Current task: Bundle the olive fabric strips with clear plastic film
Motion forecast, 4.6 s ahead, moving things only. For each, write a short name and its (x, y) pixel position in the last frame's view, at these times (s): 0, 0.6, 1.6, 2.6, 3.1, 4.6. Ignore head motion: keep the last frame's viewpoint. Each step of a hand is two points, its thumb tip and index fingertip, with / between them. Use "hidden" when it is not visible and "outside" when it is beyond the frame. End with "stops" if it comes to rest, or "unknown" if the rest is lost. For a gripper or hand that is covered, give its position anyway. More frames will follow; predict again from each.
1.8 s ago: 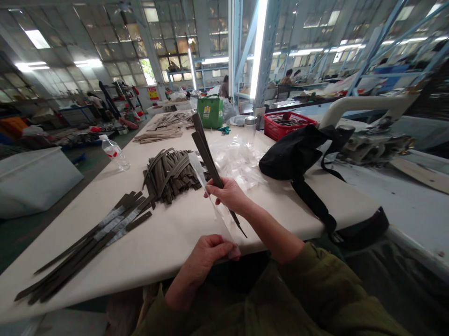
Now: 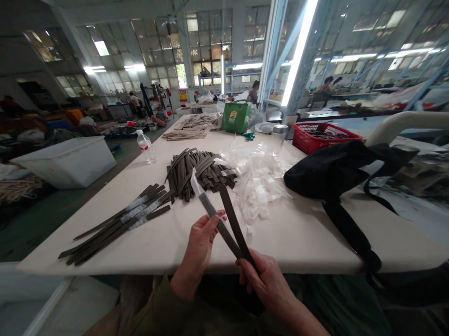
olive fabric strip: (237, 252) (230, 250) (124, 217) (126, 203) stops
olive fabric strip: (246, 249) (242, 248) (249, 230) (268, 228) (275, 240) (265, 265)
clear plastic sleeve: (205, 201) (222, 234) (132, 202) (134, 195) stops
clear plastic sleeve: hidden hidden hidden hidden (241, 213) (230, 203)
left hand: (221, 221)/(225, 218) (224, 226)/(230, 227) (160, 207)/(158, 202) unknown
right hand: (240, 255)/(240, 268) (234, 255)/(235, 267) (245, 235)/(239, 241) (266, 225)/(256, 231) (270, 235)/(261, 240) (264, 269)/(264, 284)

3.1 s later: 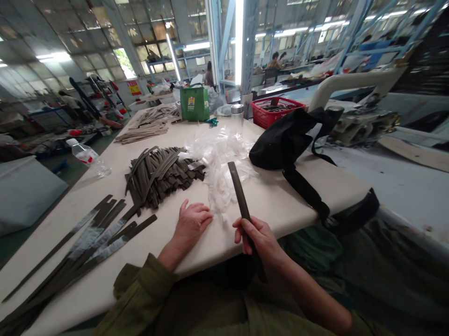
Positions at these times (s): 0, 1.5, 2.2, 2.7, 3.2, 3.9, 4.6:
olive fabric strip: (247, 221) (242, 249) (231, 237) (224, 247) (220, 246) (45, 220) hidden
clear plastic sleeve: (214, 203) (197, 199) (206, 205) (198, 218) (208, 236) (52, 207) hidden
left hand: (212, 220)/(214, 218) (197, 200)/(201, 203) (222, 228)/(227, 226) (199, 218)/(204, 212) (188, 214)/(194, 210) (63, 207)/(61, 199) (198, 212)/(202, 209)
right hand: (241, 219)/(235, 226) (241, 254)/(244, 266) (229, 243)/(227, 258) (223, 248)/(223, 262) (218, 246)/(220, 259) (232, 186)/(236, 182) (229, 194)/(228, 187)

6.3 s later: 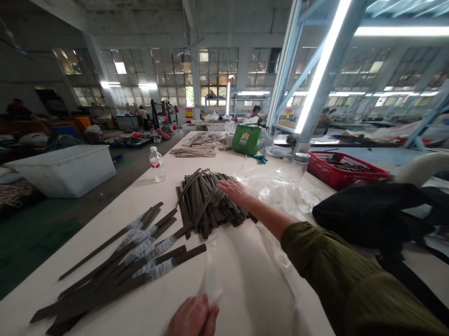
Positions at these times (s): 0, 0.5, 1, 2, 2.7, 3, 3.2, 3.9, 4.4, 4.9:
clear plastic sleeve: (213, 275) hidden hidden (217, 283) (237, 290) (249, 295) (233, 267) (262, 320) (170, 240) hidden
bunch of olive fabric strips: (226, 194) (226, 192) (302, 198) (296, 331) outside outside outside (290, 331) (356, 310) (378, 316)
olive fabric strip: hidden hidden hidden (273, 314) (298, 335) outside outside (267, 326) (171, 238) hidden
olive fabric strip: hidden hidden hidden (303, 298) (303, 298) (303, 298) (303, 298) (303, 298) (303, 298) (265, 250)
right hand: (228, 192)/(218, 189) (216, 186)/(216, 182) (273, 173)/(276, 184) (271, 319)/(274, 328) outside outside outside (272, 335)/outside (336, 302)/(316, 291) (358, 303)/(334, 296)

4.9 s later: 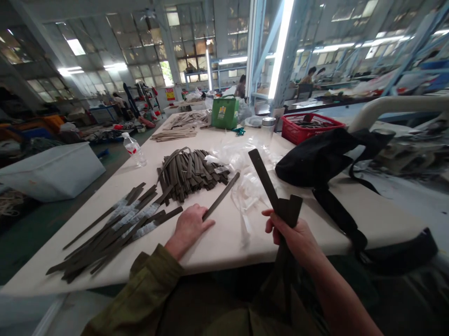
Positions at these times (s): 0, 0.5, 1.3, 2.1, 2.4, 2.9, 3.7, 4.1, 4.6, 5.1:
bunch of olive fabric strips: (286, 219) (290, 234) (321, 267) (254, 222) (249, 220) (266, 225) (292, 258) (287, 254) (289, 259) (284, 258)
olive fabric strip: (220, 198) (201, 191) (299, 269) (246, 224) (243, 226) (260, 231) (274, 254) (273, 253) (275, 255) (275, 257)
clear plastic sleeve: (244, 224) (244, 224) (245, 222) (236, 231) (238, 234) (214, 217) (207, 201) (212, 207) (210, 214) (211, 214)
left hand: (209, 219)/(206, 213) (195, 208)/(198, 202) (248, 241)/(246, 235) (242, 246)/(241, 244) (238, 240)/(242, 242) (223, 226)/(220, 229) (226, 218)/(225, 220) (229, 222)/(227, 225) (230, 221)/(228, 223) (232, 221)/(229, 222)
right hand: (271, 213)/(264, 216) (271, 226)/(264, 228) (298, 267)/(303, 290) (234, 219)/(234, 224) (232, 221)/(234, 226) (250, 226)/(249, 232) (275, 254)/(284, 272) (272, 251)/(280, 266) (273, 253)/(279, 267) (274, 256)/(273, 259)

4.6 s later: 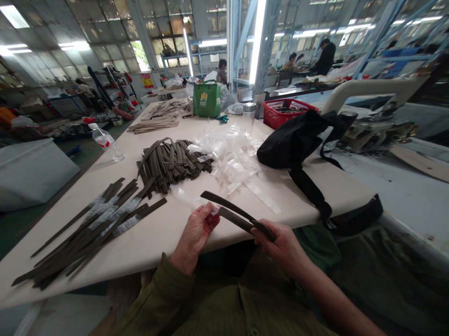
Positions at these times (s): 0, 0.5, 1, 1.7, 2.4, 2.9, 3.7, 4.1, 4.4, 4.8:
bunch of olive fabric strips: (267, 232) (263, 233) (253, 233) (251, 225) (242, 229) (231, 225) (276, 203) (280, 204) (280, 202) (279, 200)
olive fabric strip: (255, 231) (255, 233) (251, 233) (239, 224) (225, 225) (213, 220) (98, 176) (128, 209) hidden hidden
clear plastic sleeve: (193, 201) (193, 201) (202, 206) (202, 188) (212, 212) (209, 218) (95, 180) hidden hidden hidden
left hand: (212, 205)/(211, 208) (215, 205)/(212, 207) (221, 209)/(220, 212) (216, 201)/(219, 198) (203, 199)/(206, 194) (205, 209)/(214, 207) (111, 181)/(109, 186) (151, 190)/(147, 186) (219, 188)/(217, 187) (219, 186)/(217, 191)
right hand: (252, 230)/(258, 241) (254, 233)/(253, 235) (250, 233)/(244, 231) (237, 223)/(241, 238) (229, 227)/(232, 240) (220, 226)/(222, 239) (264, 196)/(259, 200) (269, 194)/(261, 199) stops

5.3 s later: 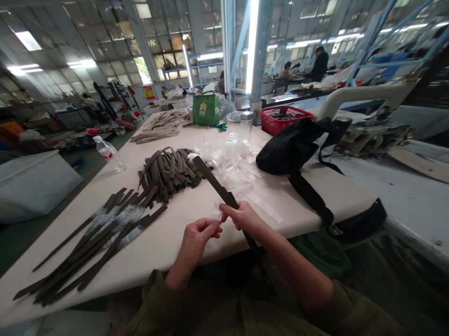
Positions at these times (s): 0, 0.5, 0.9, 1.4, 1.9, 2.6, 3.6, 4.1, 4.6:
bunch of olive fabric strips: (235, 207) (227, 208) (241, 215) (254, 239) (251, 240) (249, 241) (239, 237) (237, 229) (234, 238)
clear plastic sleeve: (220, 213) (213, 216) (170, 189) (158, 191) (157, 195) (156, 199) (170, 192) (186, 186) (195, 208)
olive fabric strip: hidden hidden hidden (237, 231) (237, 231) (235, 233) (225, 233) (220, 221) (221, 230)
left hand: (219, 223)/(221, 226) (222, 234)/(228, 238) (201, 215)/(205, 219) (181, 200)/(185, 198) (183, 201)/(187, 198) (184, 203)/(188, 200) (198, 210)/(207, 209) (220, 220)/(229, 218) (203, 211)/(207, 206)
right hand: (220, 206)/(222, 218) (215, 213)/(217, 218) (230, 217)/(228, 222) (242, 238)/(252, 256) (240, 239)/(247, 252) (238, 239)/(248, 253) (228, 239)/(232, 255) (227, 231)/(227, 244) (222, 233)/(221, 243)

